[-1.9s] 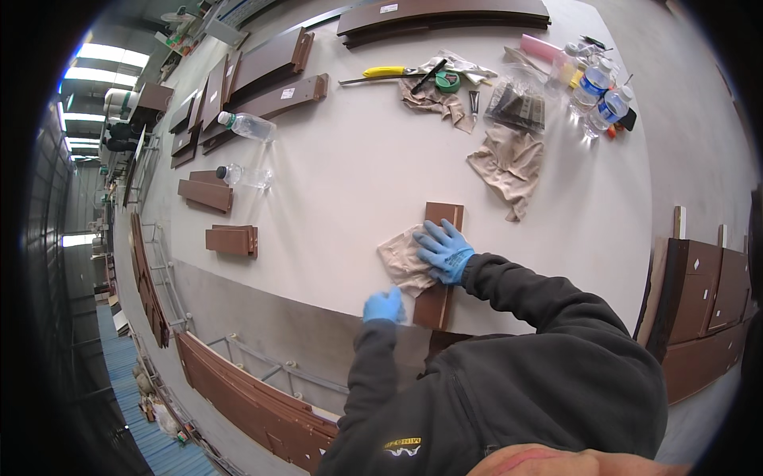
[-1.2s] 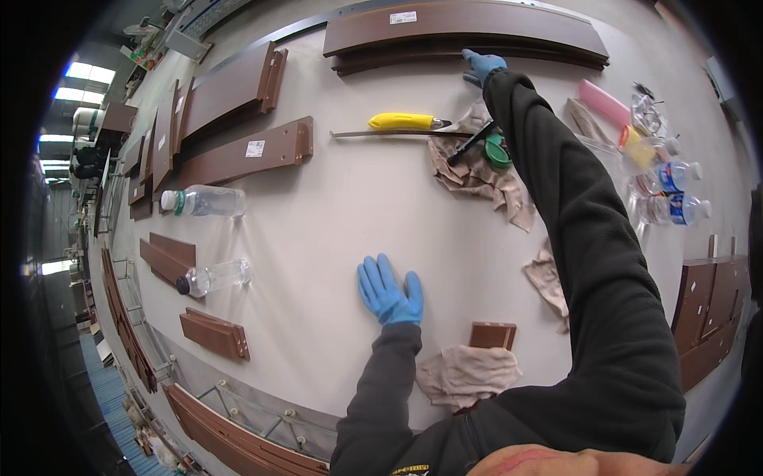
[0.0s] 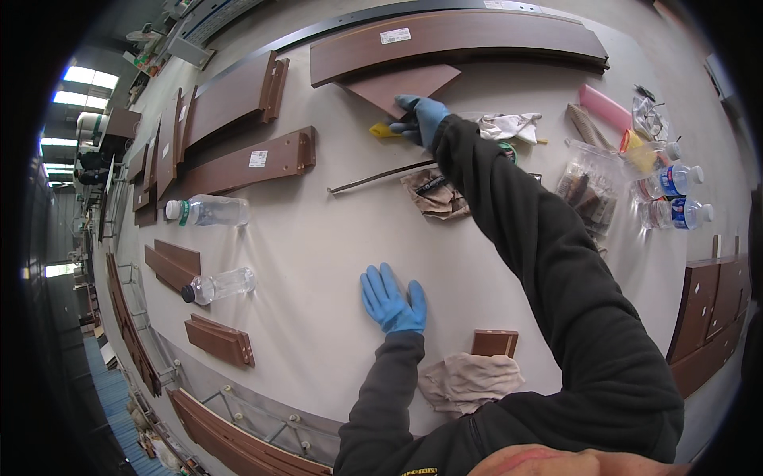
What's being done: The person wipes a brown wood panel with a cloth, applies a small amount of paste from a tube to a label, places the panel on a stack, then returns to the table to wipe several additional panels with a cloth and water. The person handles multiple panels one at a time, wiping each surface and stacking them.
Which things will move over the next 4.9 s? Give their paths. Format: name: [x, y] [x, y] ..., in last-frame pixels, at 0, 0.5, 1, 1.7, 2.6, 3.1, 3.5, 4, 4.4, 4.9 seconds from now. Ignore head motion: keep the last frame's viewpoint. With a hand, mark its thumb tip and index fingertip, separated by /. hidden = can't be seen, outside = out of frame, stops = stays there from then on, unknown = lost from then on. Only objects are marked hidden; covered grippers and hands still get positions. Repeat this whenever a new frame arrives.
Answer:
small brown wood panel with white label: [399, 89] [408, 177] [580, 371] outside outside outside outside outside outside [595, 410]
left hand: [414, 284]/[383, 267] [411, 272]/[381, 255] [531, 375]/[547, 345] outside/[632, 471] [654, 475]/outside outside outside outside outside [555, 436]/[554, 423]
right hand: [399, 95]/[393, 102] [443, 221]/[428, 229] [571, 420]/[557, 416] outside outside outside outside outside [634, 461]/[627, 461] [635, 381]/[627, 378]

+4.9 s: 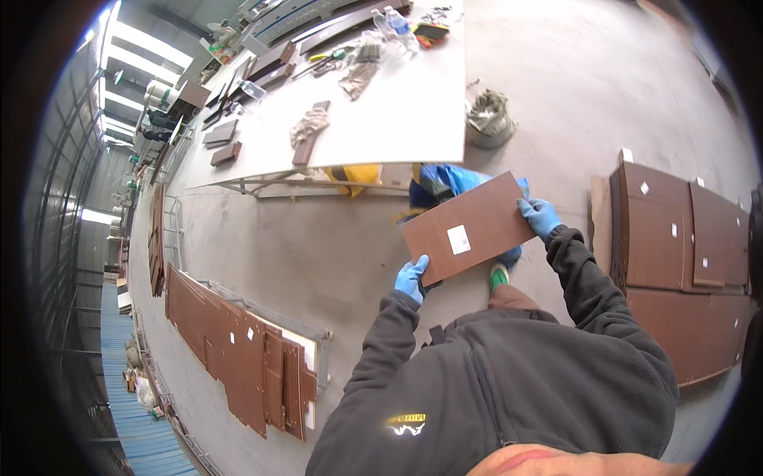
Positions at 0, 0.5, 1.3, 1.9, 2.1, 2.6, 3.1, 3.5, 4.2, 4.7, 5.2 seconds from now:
small brown wood panel with white label: [467, 228] [411, 140] [406, 134] [406, 133] [409, 138] [410, 118] stops
brown paste tube with white nozzle: [404, 94] [404, 94] [404, 94] [343, 52] [346, 52] [380, 104] [415, 112] [417, 115] [448, 114] [441, 122] [440, 120]
left hand: [422, 255]/[428, 253] [383, 165]/[390, 166] [355, 65]/[353, 63] [346, 52]/[343, 61] [344, 54]/[349, 60] [374, 104]/[384, 113] [388, 123]/[398, 129] [400, 127]/[405, 134] [407, 97]/[411, 105] [404, 86]/[416, 93] [404, 85]/[417, 93]
right hand: [518, 200]/[516, 209] [452, 122]/[460, 121] [413, 122]/[428, 109] [411, 123]/[427, 111] [412, 124]/[426, 111] [397, 93]/[411, 87] [423, 93]/[409, 105] [421, 102]/[415, 113] [441, 110]/[444, 112] [433, 120]/[442, 119] [432, 119]/[441, 118]

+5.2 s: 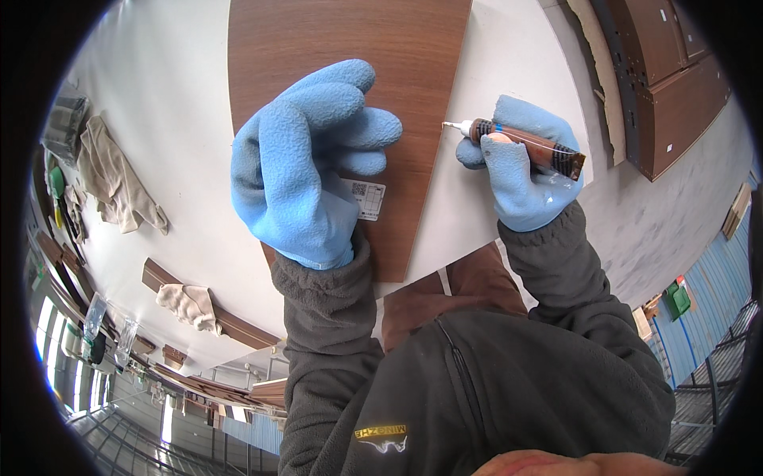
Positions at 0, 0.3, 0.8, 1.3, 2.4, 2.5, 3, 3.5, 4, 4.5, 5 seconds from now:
brown paste tube with white nozzle: [523, 144] [522, 146] [522, 146] [522, 149] [613, 256] [608, 259] [594, 246] [515, 154] [540, 144] [492, 127] [546, 97]
left hand: [258, 123]/[334, 89] [257, 122]/[335, 85] [259, 127]/[333, 88] [255, 125]/[330, 86] [515, 272]/[535, 243] [519, 280]/[541, 252] [530, 283]/[546, 259] [492, 255]/[496, 247] [389, 201]/[345, 159] [359, 176]/[332, 149] [354, 176]/[330, 151]
right hand: [484, 143]/[495, 111] [485, 144]/[496, 111] [482, 146]/[495, 109] [483, 150]/[492, 113] [598, 291]/[609, 223] [598, 299]/[608, 232] [587, 295]/[593, 251] [596, 202]/[586, 181] [516, 147]/[513, 145] [464, 134]/[476, 115] [520, 89]/[527, 73]

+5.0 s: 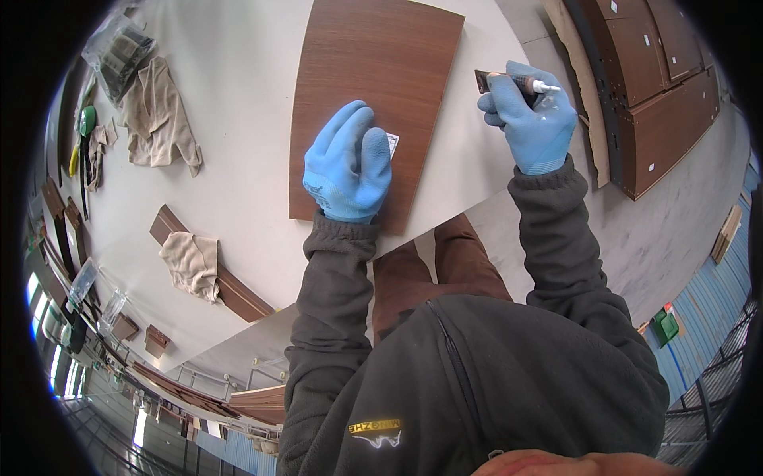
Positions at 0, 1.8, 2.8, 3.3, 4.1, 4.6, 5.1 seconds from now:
small brown wood panel with white label: [371, 105] [371, 105] [643, 234] [654, 249] [693, 272] [707, 267] [723, 250]
brown paste tube with white nozzle: [513, 83] [81, 160] hidden hidden hidden hidden hidden
left hand: [381, 126]/[363, 112] [208, 137]/[187, 124] [599, 232]/[593, 211] [644, 271]/[643, 267] [684, 279]/[677, 284] [703, 283]/[699, 292] [720, 267]/[718, 276]
right hand: [495, 78]/[501, 72] [428, 185]/[452, 141] [643, 294]/[644, 276] [651, 295]/[651, 286] [686, 305]/[689, 307] [702, 292]/[708, 290] [723, 268]/[728, 262]

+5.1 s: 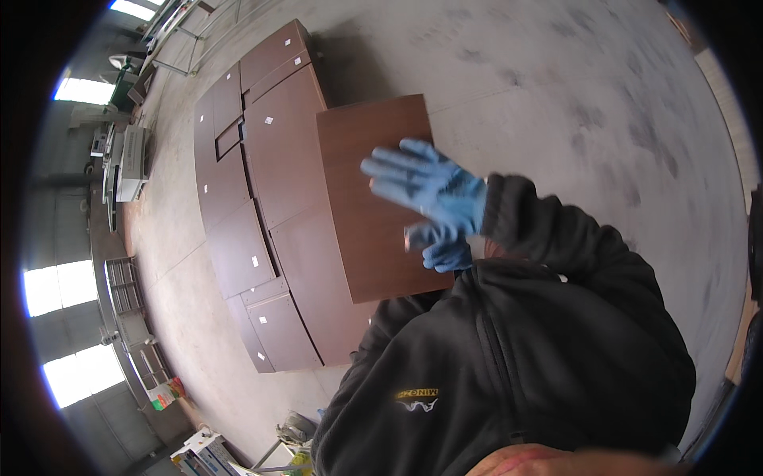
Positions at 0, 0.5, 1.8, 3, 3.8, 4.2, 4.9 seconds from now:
small brown wood panel with white label: [379, 202] [354, 56] outside [263, 54] [256, 92] [238, 122] [235, 140]
left hand: [428, 226]/[462, 236] [383, 57]/[408, 38] outside [266, 68]/[282, 65] [262, 106]/[271, 106] [278, 123]/[276, 137] [282, 121]/[278, 134]
right hand: [408, 239]/[380, 187] [389, 7]/outside outside [279, 19]/[280, 27] [258, 70]/[266, 70] [243, 103]/[251, 102] [235, 124]/[242, 125]

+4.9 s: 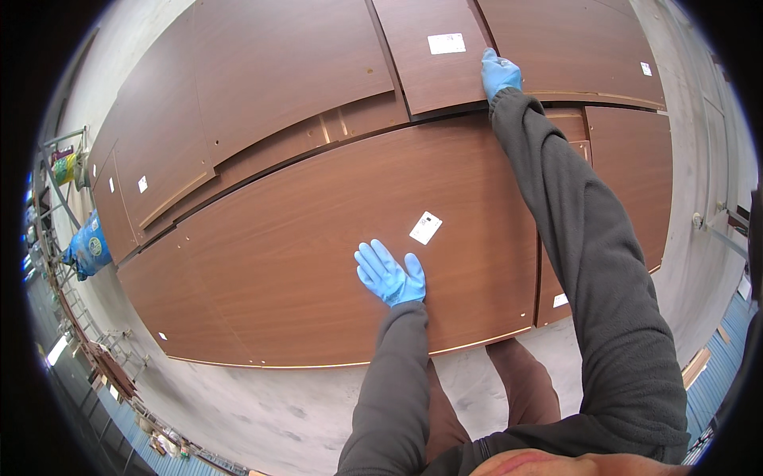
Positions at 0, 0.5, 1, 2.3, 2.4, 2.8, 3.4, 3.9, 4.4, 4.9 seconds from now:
left hand: [411, 253]/[373, 241] [410, 254]/[372, 242] [417, 251]/[379, 237] [328, 358]/[308, 364] [329, 342]/[303, 348] [262, 296]/[233, 299] [283, 380]/[283, 389] [323, 390]/[315, 396] [314, 391]/[303, 386] [410, 425]/[417, 429]
right hand: [485, 47]/[480, 66] [467, 51]/[475, 60] [446, 82]/[452, 52] [395, 196]/[397, 169] [397, 195]/[398, 168] [290, 252]/[279, 227] [284, 255]/[275, 231] [284, 249]/[276, 224] [283, 251]/[274, 227] [287, 264]/[271, 242]

